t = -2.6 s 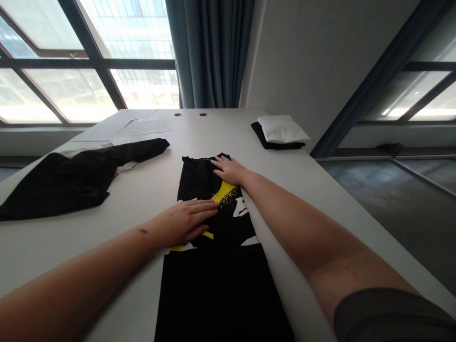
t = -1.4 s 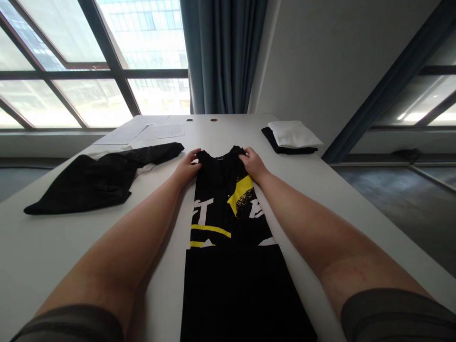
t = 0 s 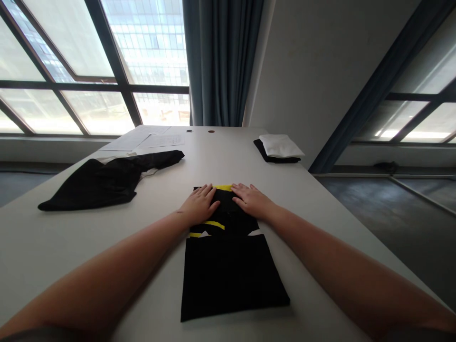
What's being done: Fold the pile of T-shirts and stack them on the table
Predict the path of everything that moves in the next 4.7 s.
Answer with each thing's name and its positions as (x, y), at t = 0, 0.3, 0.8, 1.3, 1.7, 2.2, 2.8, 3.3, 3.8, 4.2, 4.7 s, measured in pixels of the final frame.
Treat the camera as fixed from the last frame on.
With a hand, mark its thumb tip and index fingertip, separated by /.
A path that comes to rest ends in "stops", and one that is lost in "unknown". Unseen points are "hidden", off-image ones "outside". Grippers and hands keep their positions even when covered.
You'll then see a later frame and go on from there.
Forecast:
black T-shirt with yellow and white print: (228, 245) (228, 243) (228, 244) (228, 242) (226, 241) (228, 240) (233, 269) (230, 267) (231, 233) (231, 233) (232, 236)
left hand: (218, 201)/(217, 188) (212, 202)/(210, 187) (215, 206)/(218, 190) (208, 210)/(211, 195) (198, 195)/(194, 188) (198, 188)/(194, 181) (183, 300)/(194, 303) (221, 321)/(234, 257) (205, 256)/(216, 238) (201, 246)/(204, 247) (205, 259)/(209, 260)
right hand: (235, 198)/(229, 188) (233, 201)/(230, 186) (231, 211)/(219, 196) (235, 216)/(222, 206) (238, 199)/(241, 187) (245, 191)/(245, 178) (275, 266)/(281, 284) (243, 291)/(230, 241) (246, 260)/(234, 238) (255, 250)/(246, 249) (254, 265)/(253, 265)

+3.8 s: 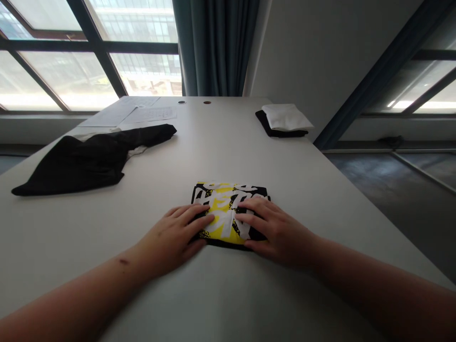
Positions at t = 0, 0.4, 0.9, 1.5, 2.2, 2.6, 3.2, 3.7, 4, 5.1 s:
black T-shirt with yellow and white print: (229, 215) (230, 217) (231, 219) (236, 222) (251, 217) (239, 219) (242, 222) (242, 222) (244, 245) (231, 243)
left hand: (202, 239)/(214, 221) (197, 231)/(200, 231) (201, 243)/(206, 244) (242, 248)/(240, 209) (217, 217)/(219, 196) (213, 213)/(209, 186) (235, 226)/(231, 197) (214, 208)/(211, 188) (212, 204)/(210, 206) (213, 202)/(211, 204)
right hand: (246, 242)/(233, 220) (257, 233)/(247, 233) (255, 248)/(254, 247) (247, 216)/(246, 193) (252, 271)/(237, 254) (248, 222)/(246, 195) (245, 210)/(247, 188) (257, 202)/(258, 189) (260, 216)/(257, 207) (258, 235)/(241, 227)

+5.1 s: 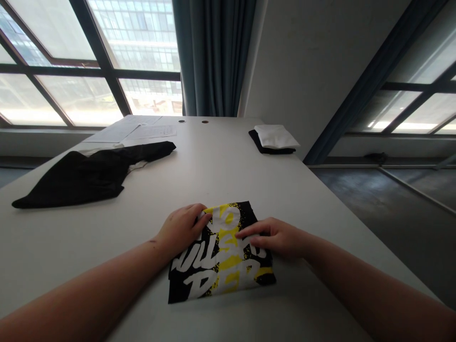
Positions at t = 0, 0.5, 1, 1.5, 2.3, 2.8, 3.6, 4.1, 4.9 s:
black T-shirt with yellow and white print: (223, 252) (272, 234) (275, 160) (276, 133) stops
black Nike T-shirt: (87, 176) (87, 176) (87, 176) (87, 176) (87, 176) (80, 171) (90, 171) (130, 179) (103, 181)
left hand: (208, 213)/(206, 216) (207, 220)/(208, 223) (206, 221)/(215, 210) (205, 221)/(216, 207) (197, 216)/(205, 203) (107, 174)/(97, 170) (153, 169)/(159, 170) (145, 171)/(140, 164) (123, 170)/(115, 168)
right hand: (248, 244)/(233, 238) (286, 214)/(273, 213) unknown

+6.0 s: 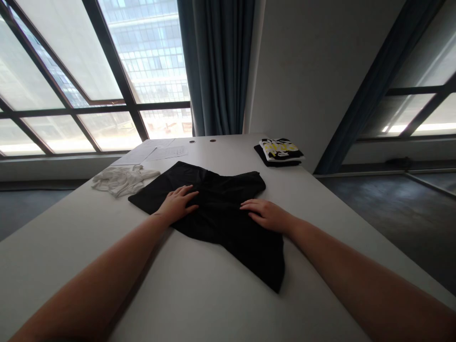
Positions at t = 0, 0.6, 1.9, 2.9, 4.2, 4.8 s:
black Nike T-shirt: (214, 207) (212, 196) (209, 198) (210, 218) (218, 213) (220, 204)
left hand: (196, 206)/(198, 194) (220, 236)/(228, 216) (182, 210)/(181, 211) (183, 236)/(188, 221) (181, 232)/(177, 227) (168, 196)/(164, 180)
right hand: (250, 214)/(239, 211) (254, 208)/(250, 205) (264, 216)/(248, 211) (256, 223)/(254, 226) (249, 217)/(247, 216) (263, 196)/(261, 197)

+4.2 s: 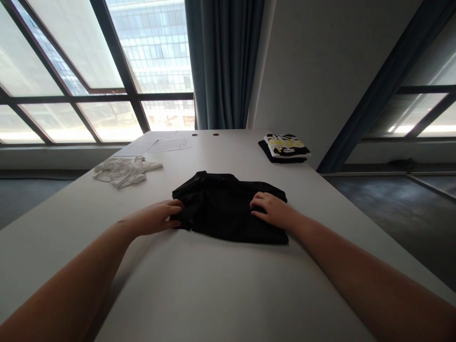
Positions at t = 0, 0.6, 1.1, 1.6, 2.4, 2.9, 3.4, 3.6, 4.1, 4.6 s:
black Nike T-shirt: (224, 207) (228, 197) (232, 195) (224, 194) (227, 190) (226, 203) (223, 196) (221, 195) (225, 236) (230, 240)
left hand: (183, 225)/(180, 220) (171, 188)/(167, 172) (184, 200)/(182, 189) unknown
right hand: (252, 213)/(250, 212) (267, 192)/(266, 192) (245, 224)/(238, 210) (269, 198)/(263, 193) (283, 181)/(282, 181) (269, 192)/(266, 187) (242, 215)/(239, 206) (244, 207)/(241, 204) (258, 204)/(260, 214) (260, 206)/(265, 209)

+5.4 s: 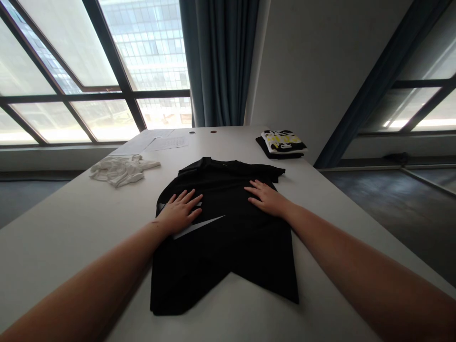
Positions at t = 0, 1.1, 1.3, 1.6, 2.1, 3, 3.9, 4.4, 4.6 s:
black Nike T-shirt: (224, 223) (220, 217) (220, 219) (218, 222) (220, 225) (223, 251) stops
left hand: (199, 210)/(201, 197) (186, 228)/(182, 229) (170, 217)/(162, 223) (159, 216)/(148, 229) (183, 211)/(188, 198) (164, 246)/(173, 231) (172, 171)/(159, 162) (192, 182)/(188, 176) (190, 180)/(186, 176)
right hand: (249, 200)/(243, 189) (243, 262)/(240, 251) (252, 276)/(249, 269) (267, 300)/(268, 287) (237, 220)/(230, 204) (246, 226)/(237, 215) (261, 178)/(259, 168) (253, 176)/(252, 175) (240, 173)/(237, 171)

